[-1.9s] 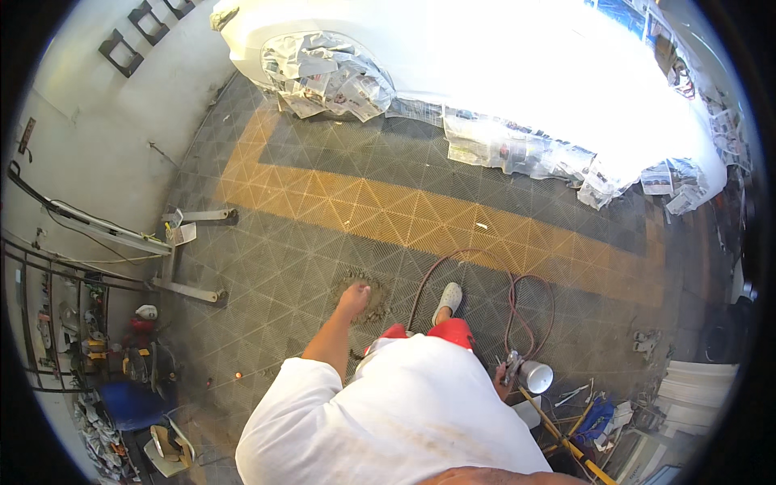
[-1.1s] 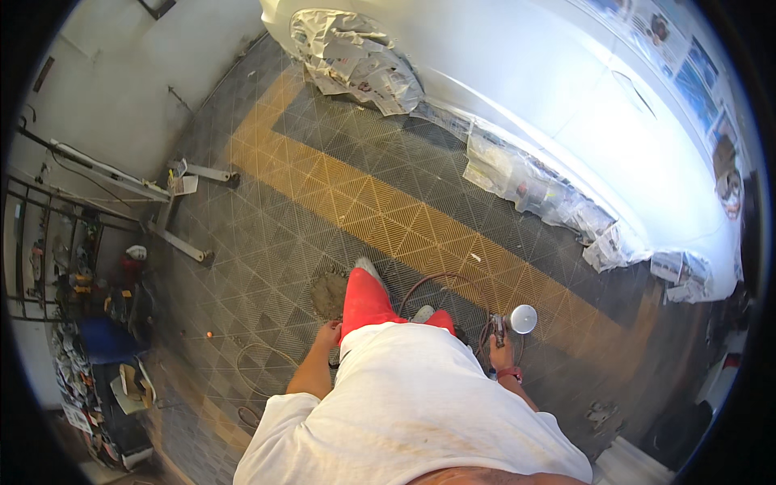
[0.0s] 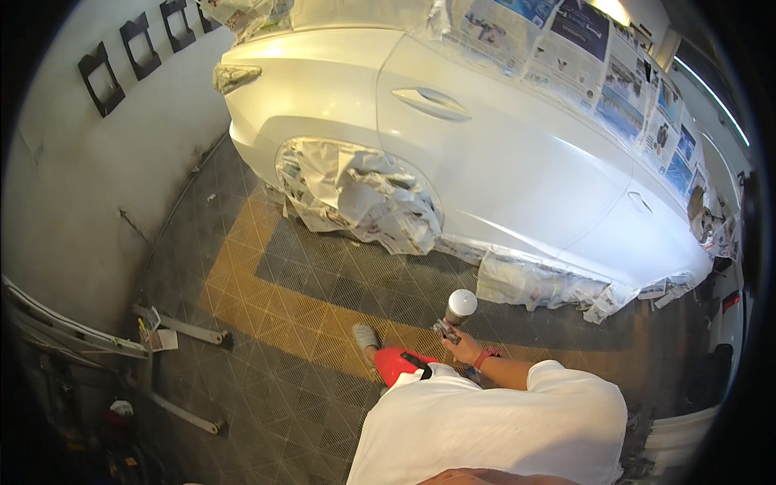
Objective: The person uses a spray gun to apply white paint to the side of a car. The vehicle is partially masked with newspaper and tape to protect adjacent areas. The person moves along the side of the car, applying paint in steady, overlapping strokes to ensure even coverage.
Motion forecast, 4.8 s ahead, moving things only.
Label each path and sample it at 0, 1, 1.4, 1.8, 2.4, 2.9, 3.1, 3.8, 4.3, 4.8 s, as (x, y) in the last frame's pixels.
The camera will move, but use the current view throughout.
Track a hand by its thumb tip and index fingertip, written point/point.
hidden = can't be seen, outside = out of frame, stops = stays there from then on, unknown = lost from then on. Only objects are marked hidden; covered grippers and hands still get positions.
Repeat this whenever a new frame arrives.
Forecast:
paint spray gun with cup: (453, 318) (341, 246) (286, 257) (261, 236) (234, 235) (193, 255) (188, 246) (173, 208) (185, 209) (198, 243)
red air hose: hidden hidden hidden hidden (214, 272) (191, 259) (180, 252) (158, 230) (178, 265) (222, 323)
right hand: (446, 344)/(447, 322) (324, 265)/(333, 245) (269, 272)/(284, 256) (244, 244)/(260, 238) (221, 236)/(232, 236) (186, 249)/(195, 260) (180, 242)/(190, 251) (164, 208)/(170, 215) (174, 211)/(178, 217) (185, 240)/(194, 242)

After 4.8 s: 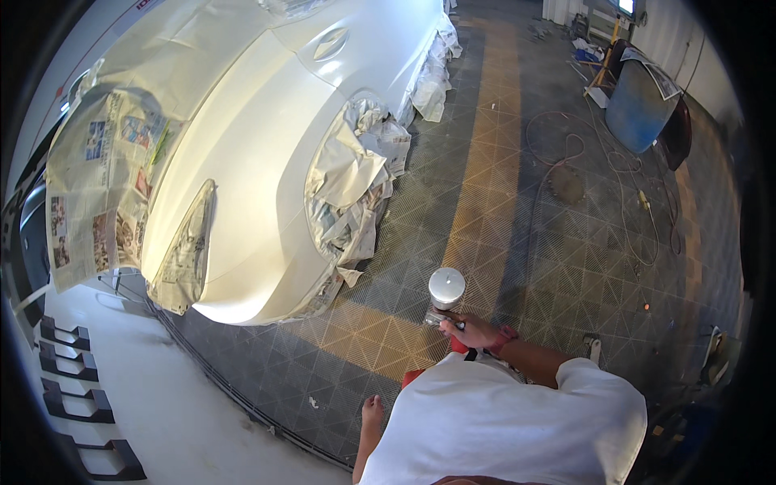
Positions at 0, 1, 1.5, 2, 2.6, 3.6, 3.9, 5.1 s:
paint spray gun with cup: (444, 303) (495, 291) (541, 292) (608, 279) (630, 261) (663, 183) (664, 182) (654, 210)
red air hose: (548, 173) (556, 165) (566, 152) (583, 150) (574, 142) (588, 135) (595, 135) (581, 147)
left hand: (379, 395)/(378, 398) (384, 368)/(385, 367) (387, 326)/(381, 326) (504, 246)/(499, 245) (515, 263)/(504, 272) (583, 265)/(577, 268) (605, 274)/(597, 276) (597, 236)/(587, 241)
right hand: (443, 324)/(438, 321) (488, 313)/(490, 299) (530, 307)/(530, 302) (600, 286)/(596, 284) (628, 263)/(626, 275) (663, 186)/(658, 195) (663, 186)/(659, 196) (650, 220)/(649, 214)

